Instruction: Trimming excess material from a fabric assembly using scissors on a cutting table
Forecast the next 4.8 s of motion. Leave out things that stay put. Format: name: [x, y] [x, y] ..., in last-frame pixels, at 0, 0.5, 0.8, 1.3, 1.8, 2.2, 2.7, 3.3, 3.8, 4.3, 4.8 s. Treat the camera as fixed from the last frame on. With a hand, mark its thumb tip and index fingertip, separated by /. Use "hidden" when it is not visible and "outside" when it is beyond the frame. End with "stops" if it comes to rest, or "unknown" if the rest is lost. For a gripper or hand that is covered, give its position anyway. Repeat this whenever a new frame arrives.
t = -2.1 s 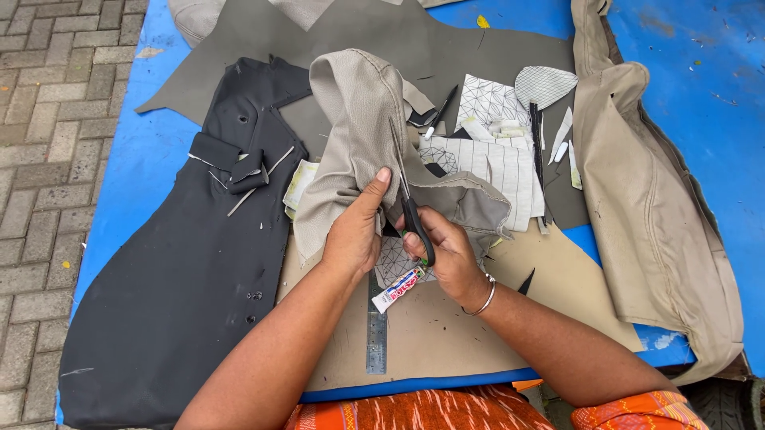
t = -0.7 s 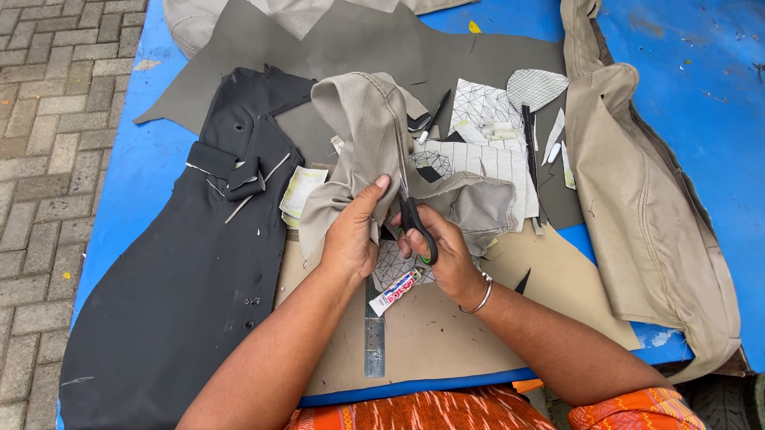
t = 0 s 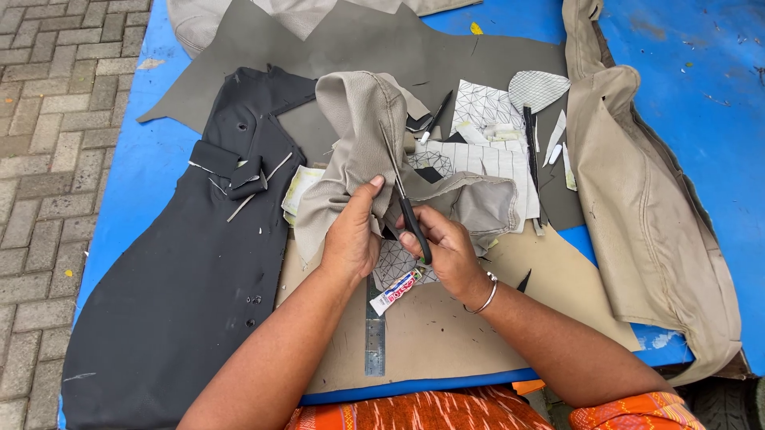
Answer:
black and green handled scissors: [403, 199] [391, 212] [392, 213] [395, 208] [400, 210] [402, 207] [409, 200] [455, 173] [421, 205] [659, 157] [494, 148]
beige and white fabric assembly with black strip: [382, 170] [382, 176] [381, 176] [383, 176] [384, 174] [386, 173] [388, 172] [384, 137] [362, 97] [379, 106] [436, 168]
left hand: [382, 178]/[385, 170] [367, 166]/[381, 171] [365, 167]/[377, 169] [375, 169]/[383, 171] [382, 175]/[388, 173] [382, 175]/[384, 169] [393, 189]/[389, 175] [322, 164]/[325, 141] [230, 16]/[236, 34] [414, 228]/[410, 231] [399, 232]/[379, 216]
right hand: [401, 234]/[397, 227] [386, 245]/[385, 232] [389, 241]/[384, 231] [396, 241]/[388, 235] [398, 239]/[390, 234] [405, 238]/[395, 235] [411, 232]/[400, 229] [454, 197]/[433, 186] [420, 257]/[413, 214] [594, 196]/[597, 148] [467, 202]/[481, 168]

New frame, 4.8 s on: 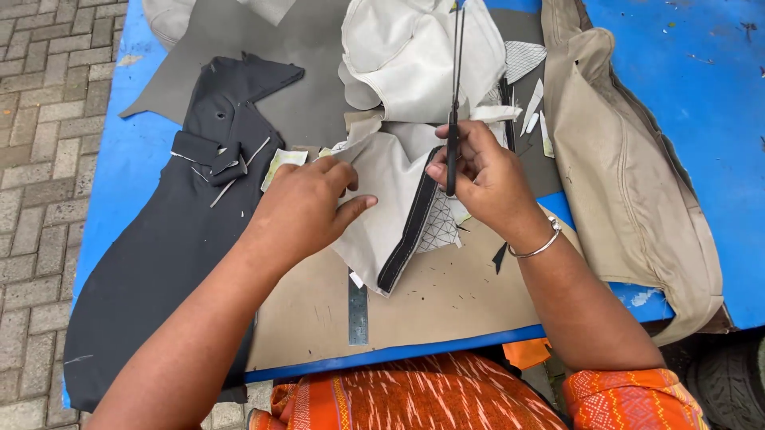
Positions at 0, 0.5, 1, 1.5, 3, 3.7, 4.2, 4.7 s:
black and green handled scissors: [454, 113] [487, 190] [420, 265] [424, 256] [425, 255] [455, 244] [470, 213] [473, 217]
beige and white fabric assembly with black strip: [400, 137] [394, 142] [385, 161] [378, 183] [397, 161] [391, 155] [374, 149] [376, 145]
left hand: [369, 204]/[351, 190] [360, 150]/[350, 129] [357, 161]/[360, 157] [358, 170]/[358, 170] [325, 167]/[326, 140] [364, 147]/[369, 109] [341, 152]/[346, 99] [330, 141]/[337, 98]
right hand: [432, 169]/[444, 134] [486, 229]/[507, 210] [425, 275]/[438, 250] [358, 148]/[384, 145] [435, 274]/[448, 239] [478, 266]/[465, 235] [484, 224]/[486, 205] [431, 143]/[441, 138]

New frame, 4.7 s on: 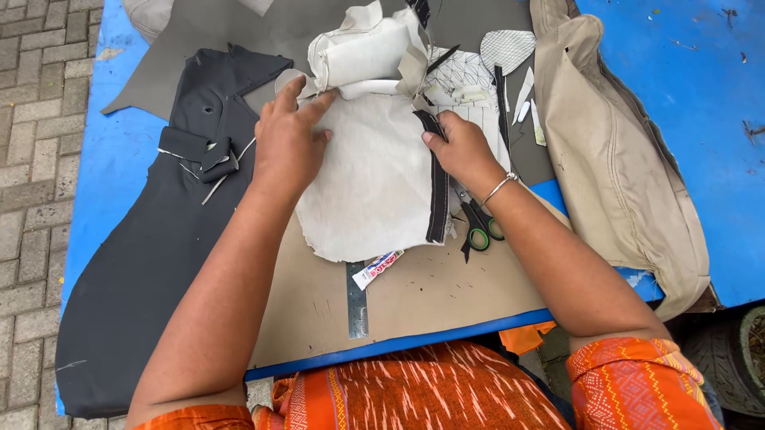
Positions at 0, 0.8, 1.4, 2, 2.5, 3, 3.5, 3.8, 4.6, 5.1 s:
black and green handled scissors: [469, 207] [469, 207] [469, 207] [469, 207] [475, 214] [492, 240] [514, 255] [496, 321] [477, 307] [464, 300]
beige and white fabric assembly with black strip: [371, 137] [372, 136] [377, 140] [381, 147] [388, 148] [387, 146] [383, 149] [383, 150] [386, 152] [389, 153]
small white glue tube with red lettering: [378, 268] [372, 264] [496, 165] [523, 190] [505, 197] stops
left hand: [324, 134]/[330, 90] [358, 264]/[354, 235] [377, 264]/[378, 238] [405, 288]/[406, 250] [423, 290]/[426, 256] [436, 278]/[432, 246] [429, 270]/[425, 239] [426, 275]/[426, 246] [426, 282]/[429, 256] [427, 287]/[430, 262]
right hand: [426, 134]/[436, 129] [391, 269]/[375, 258] [493, 190]/[484, 164] [442, 199]/[442, 180] [484, 247]/[493, 217] [525, 266]/[514, 236] [530, 295]/[517, 268] [528, 354]/[483, 338] [491, 336]/[467, 335] [469, 323]/[454, 327]

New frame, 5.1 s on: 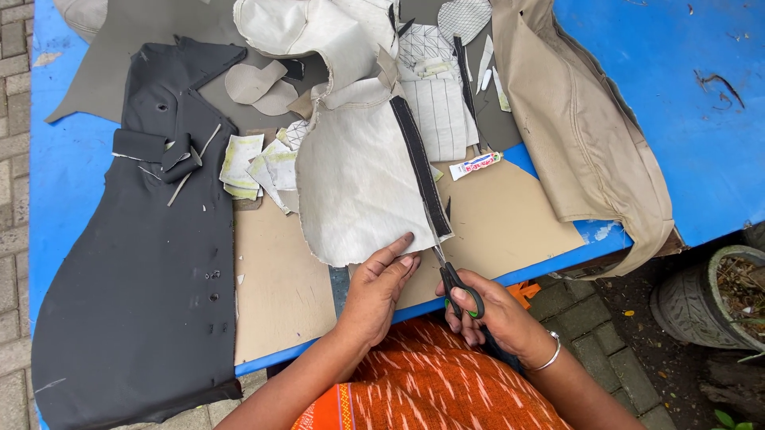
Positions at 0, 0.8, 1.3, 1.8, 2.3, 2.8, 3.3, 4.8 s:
black and green handled scissors: [446, 268] [447, 266] [447, 268] [440, 236] [408, 174] [367, 127] [371, 146] [386, 152]
beige and white fabric assembly with black strip: [356, 131] [358, 131] [364, 129] [351, 115] [332, 80] [315, 55] [308, 61] [316, 80]
left hand: [409, 261]/[410, 236] [424, 269]/[428, 242] [423, 271]/[428, 245] [417, 243]/[417, 214] [367, 139]/[348, 110] [334, 109]/[292, 75] [347, 132]/[324, 99] [370, 169]/[354, 130]
right hand: [453, 289]/[440, 296] [454, 289]/[441, 297] [454, 288]/[439, 297] [451, 254]/[431, 266] [405, 198]/[401, 201] [364, 157]/[364, 160] [369, 181]/[366, 185] [385, 176]/[377, 184]

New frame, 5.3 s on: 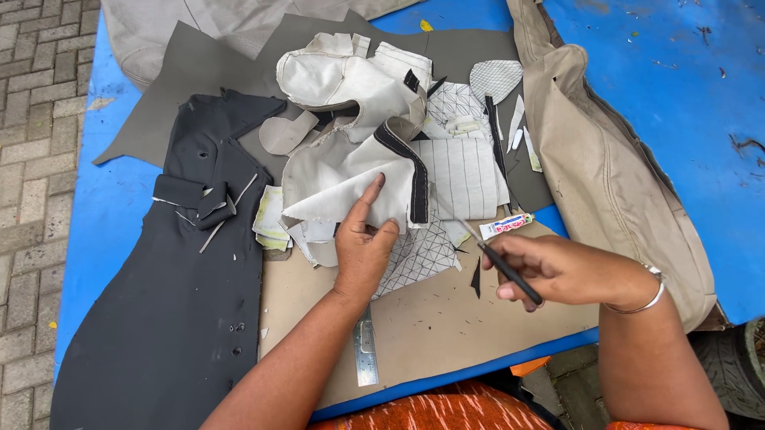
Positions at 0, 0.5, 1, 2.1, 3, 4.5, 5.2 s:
black and green handled scissors: [484, 247] [381, 62] [417, 77] [435, 148] [421, 224] [424, 225] [418, 227]
beige and white fabric assembly with black strip: [353, 141] [351, 137] [364, 130] [346, 123] [350, 125] stops
left hand: [391, 228]/[378, 179] [408, 236]/[399, 193] [414, 227]/[389, 189] [398, 210]/[372, 184] [397, 214]/[374, 182] [404, 221]/[380, 188] [405, 220]/[379, 182]
right hand: [498, 283]/[485, 263] [378, 121]/[395, 72] [427, 120]/[440, 78] [440, 156]/[421, 177] [428, 224]/[421, 249] [429, 220]/[410, 247] [423, 218]/[403, 245]

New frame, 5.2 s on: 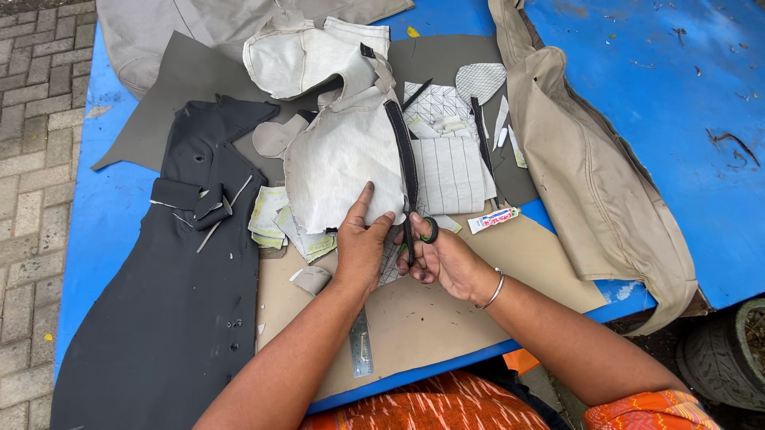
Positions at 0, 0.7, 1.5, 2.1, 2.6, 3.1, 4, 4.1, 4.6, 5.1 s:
black and green handled scissors: [409, 221] [415, 219] [414, 211] [412, 214] [410, 227] [405, 220] [411, 212] [410, 210] [413, 246] [433, 176]
beige and white fabric assembly with black strip: [344, 127] [347, 124] [346, 124] [344, 125] [339, 124] [341, 124] [344, 126] [344, 126] [338, 124] [328, 121]
left hand: [396, 214]/[371, 180] [396, 217]/[385, 188] [395, 219]/[386, 187] [393, 220]/[384, 186] [382, 205]/[369, 179] [389, 206]/[372, 180] [395, 212]/[379, 186] [396, 212]/[380, 185] [375, 211]/[366, 175] [363, 198]/[346, 171]
right hand: [414, 212]/[395, 239] [421, 205]/[400, 236] [415, 197]/[405, 230] [414, 197]/[408, 228] [412, 246]/[399, 248] [401, 235]/[403, 243] [412, 199]/[406, 225] [412, 198]/[405, 225] [418, 271]/[410, 273] [441, 225]/[422, 194]

